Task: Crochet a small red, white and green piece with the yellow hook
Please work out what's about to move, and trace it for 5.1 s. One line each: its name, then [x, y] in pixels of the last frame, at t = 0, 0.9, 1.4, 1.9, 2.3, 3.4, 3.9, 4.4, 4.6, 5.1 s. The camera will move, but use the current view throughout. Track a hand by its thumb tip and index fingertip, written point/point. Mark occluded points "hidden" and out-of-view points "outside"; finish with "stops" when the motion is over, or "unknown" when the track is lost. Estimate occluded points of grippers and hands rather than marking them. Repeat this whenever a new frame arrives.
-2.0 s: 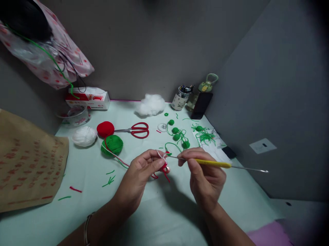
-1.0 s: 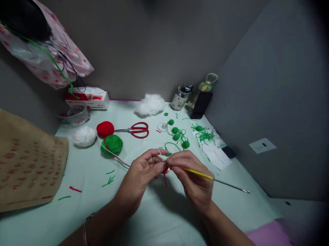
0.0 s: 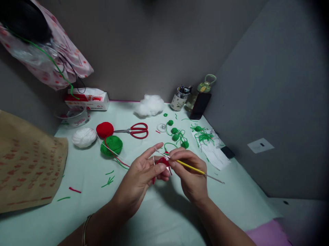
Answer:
yellow crochet hook: [191, 167] [190, 172] [199, 159] [204, 156] [208, 185] [181, 202] [209, 172] [200, 160] stops
left hand: [170, 161]/[163, 143] [165, 158]/[164, 144] [168, 158]/[163, 143] [165, 157]/[163, 144] [164, 161]/[160, 142] [169, 161]/[164, 143] [165, 159]/[160, 140] [170, 162]/[165, 144] [169, 161]/[164, 142] [163, 154]/[160, 142]
right hand: [169, 160]/[172, 160] [168, 161]/[169, 162] [176, 157]/[174, 155] [184, 157]/[178, 158] [178, 172]/[170, 168] [170, 174]/[163, 170] [183, 165]/[178, 164] [178, 161]/[174, 160] [179, 160]/[175, 159] [181, 157]/[177, 158]

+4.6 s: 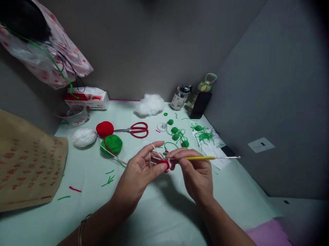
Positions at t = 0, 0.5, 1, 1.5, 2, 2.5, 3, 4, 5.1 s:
yellow crochet hook: [200, 159] [201, 157] [202, 159] [203, 163] [205, 157] [198, 198] [203, 156] [196, 160] [195, 149]
left hand: [169, 161]/[164, 142] [163, 153]/[160, 141] [161, 158]/[161, 142] [170, 162]/[163, 141] [164, 159]/[161, 141] [169, 162]/[160, 140] [166, 159]/[164, 142] [171, 163]/[167, 144] [167, 159]/[168, 142]
right hand: [179, 159]/[176, 159] [181, 157]/[177, 157] [181, 158]/[178, 158] [178, 160]/[176, 160] [184, 159]/[179, 160] [173, 173]/[163, 169] [183, 158]/[178, 159] [176, 157]/[173, 158] [183, 150]/[179, 152]

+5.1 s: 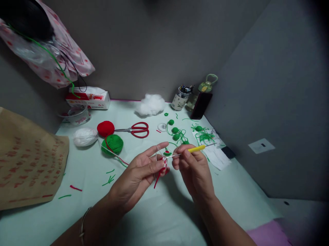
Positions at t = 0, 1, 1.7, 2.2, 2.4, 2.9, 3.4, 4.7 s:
yellow crochet hook: [196, 149] [198, 153] [190, 163] [192, 163] [190, 167] [190, 158] [193, 151] [206, 164]
red and white crochet piece: [163, 166] [166, 167] [162, 162] [166, 163] [164, 160] [164, 159] [165, 159] [166, 164]
left hand: [168, 159]/[169, 142] [169, 160]/[168, 145] [170, 160]/[161, 141] [170, 159]/[168, 145] [167, 158]/[167, 145] [167, 154]/[165, 140] stops
right hand: [184, 150]/[180, 152] [182, 155]/[178, 156] [167, 161]/[167, 160] [169, 160]/[172, 159] [167, 160]/[169, 160] [175, 155]/[170, 153] [183, 149]/[176, 152] [185, 159]/[177, 159]

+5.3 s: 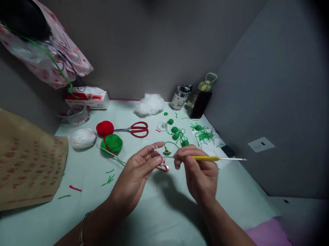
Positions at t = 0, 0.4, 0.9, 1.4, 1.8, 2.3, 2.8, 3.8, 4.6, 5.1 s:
yellow crochet hook: [205, 159] [197, 160] [192, 157] [188, 157] [188, 154] [190, 174] [172, 189] [163, 184] [164, 172] [156, 174]
red and white crochet piece: [163, 163] [164, 165] [163, 164] [164, 162] [167, 161] [164, 162] [159, 160] [160, 163] [153, 158] [144, 158]
small orange thread snips: hidden hidden hidden hidden hidden hidden hidden hidden [166, 168] [158, 157]
left hand: [165, 155]/[166, 144] [167, 160]/[166, 142] [168, 160]/[165, 142] [169, 159]/[165, 142] [165, 155]/[163, 143] [167, 156]/[162, 139] [161, 150]/[162, 140] [164, 156]/[162, 156] [156, 150]/[152, 152] [147, 150]/[143, 152]
right hand: [184, 157]/[177, 156] [178, 159]/[172, 158] [177, 156]/[171, 157] [167, 157]/[168, 156] [170, 155]/[170, 154] [168, 162]/[164, 159] [165, 171]/[155, 160] [163, 158]/[163, 155] [167, 149]/[168, 152] [163, 157]/[159, 160]

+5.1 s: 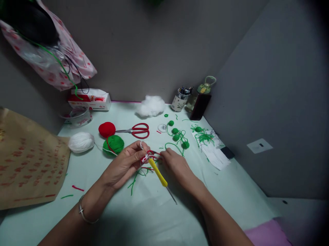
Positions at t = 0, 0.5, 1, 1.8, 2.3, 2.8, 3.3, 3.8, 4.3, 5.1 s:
yellow crochet hook: [158, 173] [152, 170] [154, 175] [156, 175] [155, 175] [162, 180] [157, 170] [155, 177] [154, 181] [150, 181]
red and white crochet piece: [146, 158] [140, 154] [143, 158] [144, 161] [142, 164] [152, 169] [144, 159] [142, 164] [140, 168] [135, 168]
small orange thread snips: [159, 158] [157, 163] [156, 163] [156, 164] [165, 161] [173, 152] [167, 149] [159, 166] [156, 170] [176, 168]
left hand: [150, 150]/[145, 152] [142, 149]/[136, 151] [144, 153]/[139, 156] [144, 157]/[139, 159] [144, 159]/[139, 160] [155, 164]/[152, 164] [147, 156]/[142, 157] [144, 161]/[137, 164] [144, 164]/[136, 167] [141, 166]/[130, 167]
right hand: [164, 158]/[160, 161] [158, 165]/[153, 169] [156, 166]/[152, 169] [156, 166]/[152, 171] [157, 170]/[160, 170] [162, 158]/[160, 161] [170, 147]/[160, 160] [163, 161]/[156, 179] [160, 165]/[155, 184] [176, 169]/[179, 178]

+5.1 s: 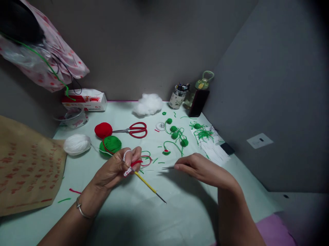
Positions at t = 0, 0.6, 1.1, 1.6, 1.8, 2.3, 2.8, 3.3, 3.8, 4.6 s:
yellow crochet hook: [145, 182] [148, 186] [148, 185] [147, 183] [147, 185] [153, 209] [160, 228] [166, 234] hidden hidden
red and white crochet piece: [130, 169] [133, 173] [133, 173] [131, 170] [131, 171] [131, 192] [135, 210] [141, 220] hidden outside
small orange thread snips: [174, 167] [150, 173] [149, 171] [155, 160] [161, 160] [155, 190] [156, 207] [171, 196] outside outside
left hand: [136, 167]/[125, 169] [137, 169]/[129, 171] [136, 168]/[129, 170] [137, 166]/[128, 168] [135, 167]/[128, 168] [135, 188]/[126, 184] [138, 207]/[128, 199] [145, 216]/[135, 202] unknown
right hand: [174, 168]/[178, 177] [154, 167]/[150, 185] [152, 167]/[150, 183] [158, 161]/[157, 168] [158, 163]/[161, 166] [160, 179]/[158, 197] [161, 198]/[158, 213] [171, 200]/[170, 200] unknown

